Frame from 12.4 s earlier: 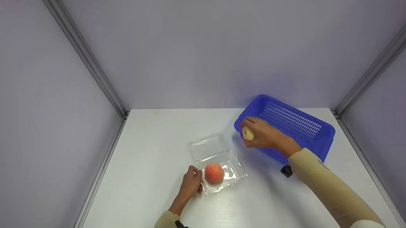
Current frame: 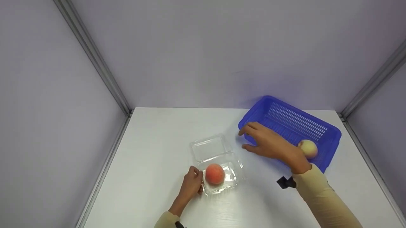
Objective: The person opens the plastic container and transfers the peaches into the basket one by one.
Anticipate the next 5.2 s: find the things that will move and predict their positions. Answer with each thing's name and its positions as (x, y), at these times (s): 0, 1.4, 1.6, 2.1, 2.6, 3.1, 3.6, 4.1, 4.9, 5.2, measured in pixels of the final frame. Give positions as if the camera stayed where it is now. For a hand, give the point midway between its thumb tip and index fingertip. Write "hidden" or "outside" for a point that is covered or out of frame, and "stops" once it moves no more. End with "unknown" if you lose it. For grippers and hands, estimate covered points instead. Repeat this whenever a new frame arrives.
right hand: (241, 141) (228, 152) (226, 155) (223, 159) (220, 164) (219, 168) (217, 171) (214, 174) (212, 175) (211, 174)

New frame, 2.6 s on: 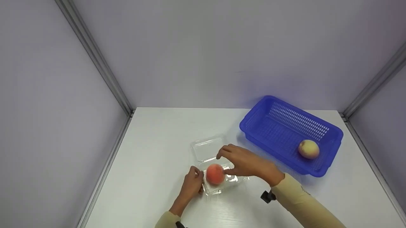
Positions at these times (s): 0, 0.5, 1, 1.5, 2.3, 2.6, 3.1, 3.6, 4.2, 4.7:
right hand: (221, 164) (220, 168) (218, 171) (215, 174) (213, 175) (212, 174) (211, 176) stops

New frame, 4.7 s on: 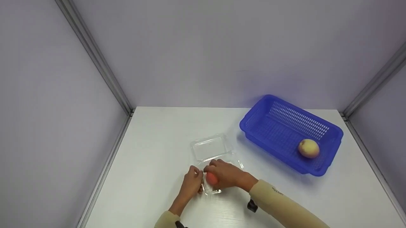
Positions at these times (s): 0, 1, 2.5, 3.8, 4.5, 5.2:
orange-red peach: (214, 176) (214, 176) (215, 175) (219, 169) (222, 168) (227, 163)
right hand: (210, 178) (210, 177) (210, 176) (215, 169) (218, 168) (222, 164)

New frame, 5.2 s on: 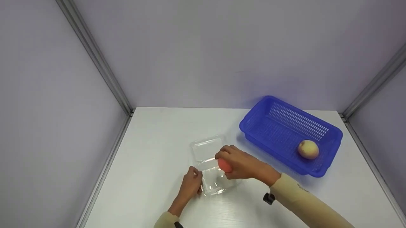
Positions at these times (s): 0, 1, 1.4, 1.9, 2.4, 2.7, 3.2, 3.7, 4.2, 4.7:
orange-red peach: (226, 164) (233, 157) (235, 155) (239, 153) (244, 149) (247, 148) (250, 146) (255, 142) (260, 137) (266, 133)
right hand: (222, 165) (228, 158) (230, 156) (234, 153) (238, 150) (241, 148) (244, 146) (248, 142) (253, 138) (259, 134)

